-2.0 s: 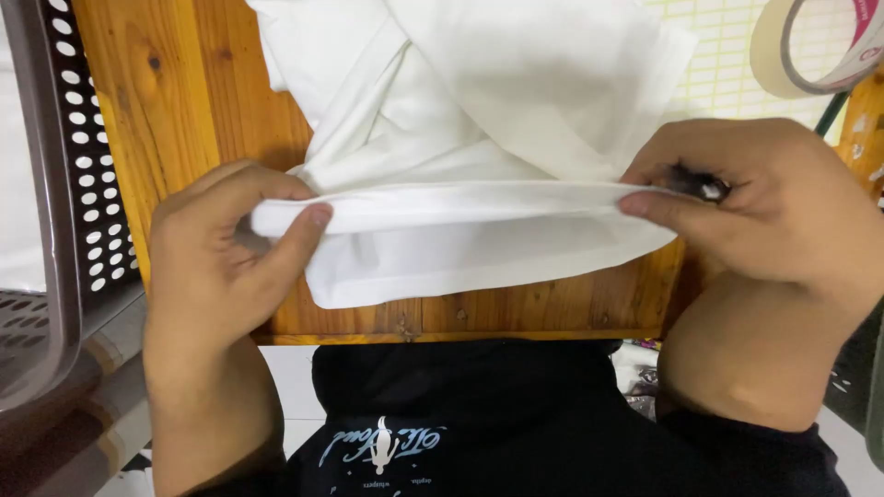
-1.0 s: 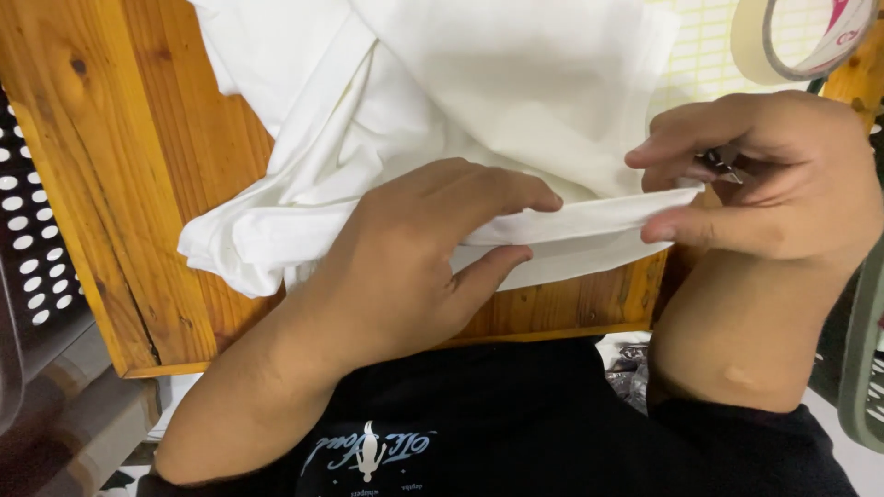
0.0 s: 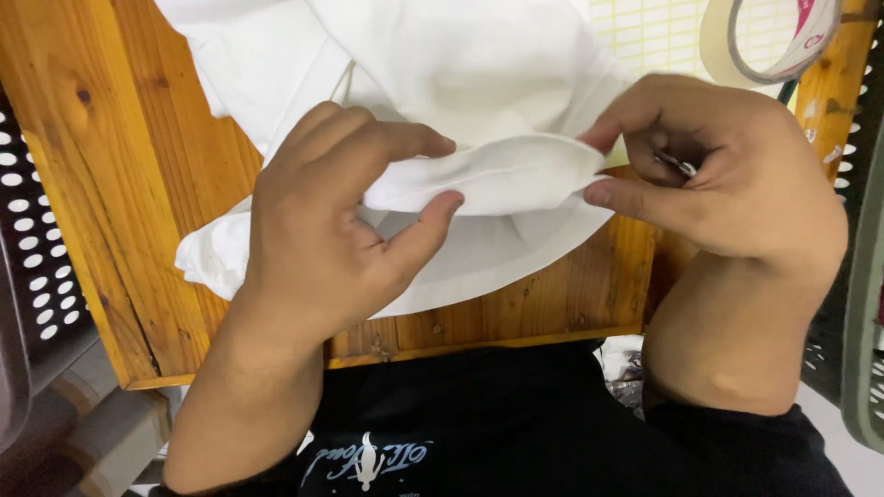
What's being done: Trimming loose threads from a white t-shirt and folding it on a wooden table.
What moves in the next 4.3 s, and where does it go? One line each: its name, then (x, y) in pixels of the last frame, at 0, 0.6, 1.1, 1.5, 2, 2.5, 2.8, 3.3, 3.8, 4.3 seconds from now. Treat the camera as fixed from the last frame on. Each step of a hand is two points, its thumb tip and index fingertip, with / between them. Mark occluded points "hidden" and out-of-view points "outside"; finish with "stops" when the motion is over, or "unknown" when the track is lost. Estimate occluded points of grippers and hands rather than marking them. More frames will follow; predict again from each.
white t-shirt: (449, 117) (438, 130) (444, 110) (423, 116) (421, 122) (415, 119) (410, 121) (406, 128) (419, 123) (420, 126)
black thread snips: (677, 164) (681, 134) (665, 163) (693, 178) (689, 191) (661, 223) (647, 230) (681, 197) (659, 238) (666, 243)
left hand: (454, 188)/(440, 157) (409, 151)/(399, 183) (470, 220)/(463, 155) (470, 206)/(510, 196) (520, 229)/(514, 191) (511, 224)/(512, 213) (537, 234)/(532, 218) (536, 237)/(526, 217) (526, 218)/(529, 227) (522, 208)/(533, 219)
right hand: (585, 187)/(590, 153) (616, 168)/(595, 127) (570, 232)/(573, 136) (583, 248)/(597, 162) (587, 209)/(587, 182) (572, 222)/(574, 202) (553, 228)/(553, 206) (588, 219)/(589, 162) (570, 208)/(591, 223) (574, 212)/(599, 221)

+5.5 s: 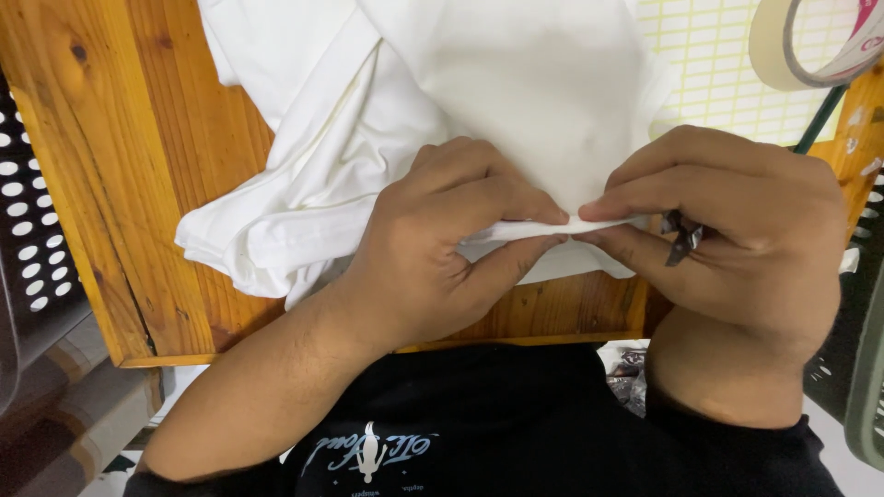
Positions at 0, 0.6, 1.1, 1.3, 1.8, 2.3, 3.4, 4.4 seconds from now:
white t-shirt: (442, 117) (446, 112) (433, 118) stops
black thread snips: (682, 237) (706, 252) (718, 204) (662, 230) (612, 234) (604, 237) (596, 231) (590, 227)
right hand: (577, 227)/(590, 212) (593, 217)/(605, 220) (714, 289)/(736, 100) (617, 251)/(639, 180) (587, 247)/(601, 200) (589, 247)/(600, 206) (576, 244)/(600, 206) (571, 241)/(600, 206)

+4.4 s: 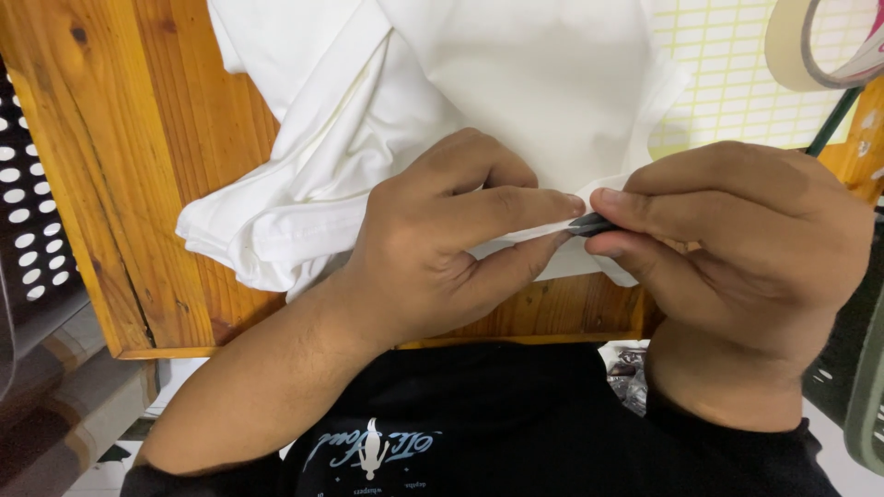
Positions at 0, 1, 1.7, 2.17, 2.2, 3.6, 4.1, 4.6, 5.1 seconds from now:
white t-shirt: (442, 110) (435, 117) (434, 114) (433, 115) (433, 114) (420, 113) (411, 115) stops
black thread snips: (602, 225) (592, 229) (592, 230) (591, 228) (591, 228) (581, 232) stops
left hand: (560, 214)/(575, 207) (556, 215)/(571, 216) (553, 223)/(566, 218) (557, 223)/(567, 215) (557, 223)/(567, 215) (549, 228)/(551, 234) (547, 232)/(544, 238) (539, 237)/(541, 225) (546, 239)/(532, 231)
right hand: (582, 240)/(613, 204) (577, 238)/(603, 211) (575, 249)/(592, 209) (571, 246)/(595, 206) (571, 246)/(594, 206) (566, 248)/(588, 213) (556, 247)/(580, 218) (559, 250)/(574, 216) (562, 249)/(579, 211)

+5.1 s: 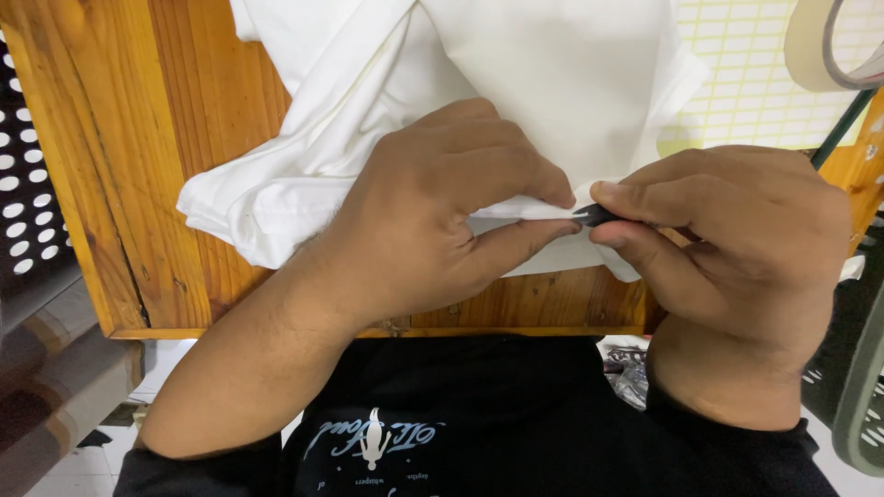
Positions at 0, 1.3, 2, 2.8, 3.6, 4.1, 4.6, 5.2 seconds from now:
black thread snips: (602, 215) (599, 219) (595, 219) (590, 222) (588, 225) stops
left hand: (579, 221)/(566, 212) (580, 220)/(564, 223) (580, 216)/(565, 219) (578, 225)/(563, 224) (574, 229)/(563, 220) (568, 232)/(562, 223) (566, 231)/(562, 223) (560, 230)/(560, 227)
right hand: (589, 235)/(606, 196) (584, 232)/(607, 206) (580, 234)/(608, 206) (572, 235)/(602, 208) (568, 237)/(600, 211) stops

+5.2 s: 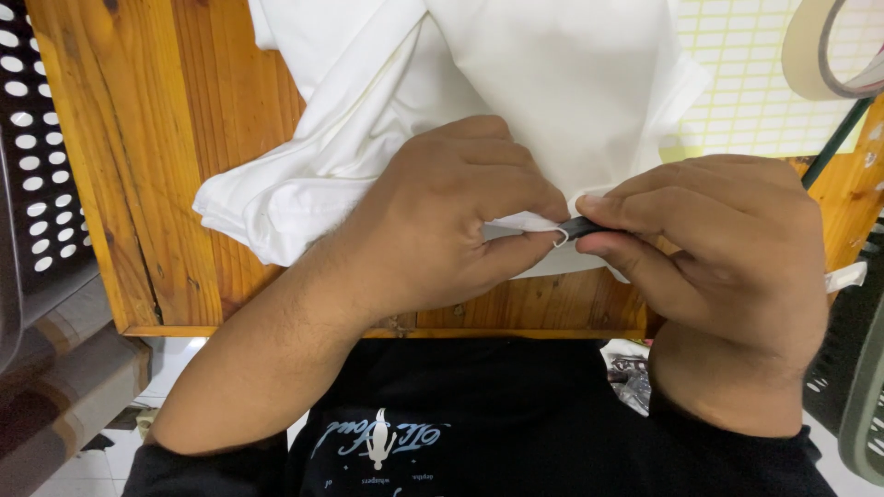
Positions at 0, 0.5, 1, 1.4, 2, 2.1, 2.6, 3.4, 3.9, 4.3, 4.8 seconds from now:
white t-shirt: (453, 99) (450, 103) (451, 104) (464, 100) (473, 88) (472, 89) (478, 89) (476, 95) (473, 84) stops
black thread snips: (586, 228) (577, 228) (574, 230) (647, 223) (695, 215) (687, 224) (856, 113) (706, 227) (680, 215) (661, 221) (653, 218)
left hand: (563, 229)/(562, 226) (566, 232)/(565, 219) (566, 234)/(561, 228) (566, 234)/(565, 217) (571, 213)/(576, 188) (569, 210)/(575, 194) (573, 213)/(569, 185) (605, 230)/(609, 197) (584, 207)/(601, 193) (584, 207)/(603, 200) (597, 212)/(593, 196)
right hand: (572, 238)/(599, 214) (566, 240)/(588, 211) (564, 241)/(591, 217) (576, 265)/(591, 188) (588, 240)/(603, 180) (581, 235)/(597, 187) (805, 65)/(789, 108) (598, 215)/(612, 193) (631, 239)/(650, 175) (614, 244)/(641, 195) (607, 238)/(628, 194)

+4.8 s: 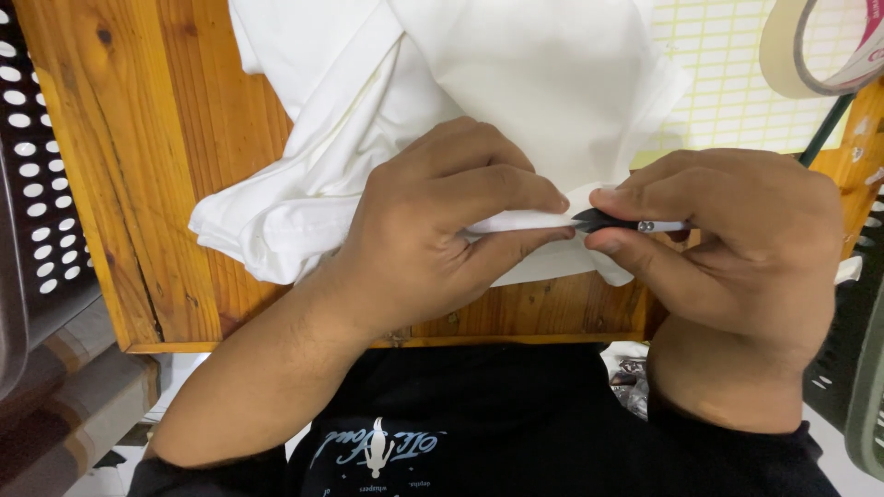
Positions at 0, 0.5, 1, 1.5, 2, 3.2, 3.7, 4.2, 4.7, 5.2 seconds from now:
black thread snips: (628, 222) (627, 222) (623, 223) (614, 223) (611, 223) (626, 220) (604, 226) (594, 227) stops
left hand: (568, 219)/(561, 204) (562, 213)/(565, 212) (563, 213)/(564, 212) (563, 218)/(562, 211) (566, 218)/(559, 210) (567, 227)/(562, 220) (564, 236)/(555, 228) stops
right hand: (584, 243)/(603, 199) (586, 240)/(605, 200) (583, 240)/(600, 201) (573, 241)/(592, 203) (570, 241)/(588, 203) (591, 240)/(600, 196) (571, 244)/(586, 206) (565, 249)/(586, 213) stops

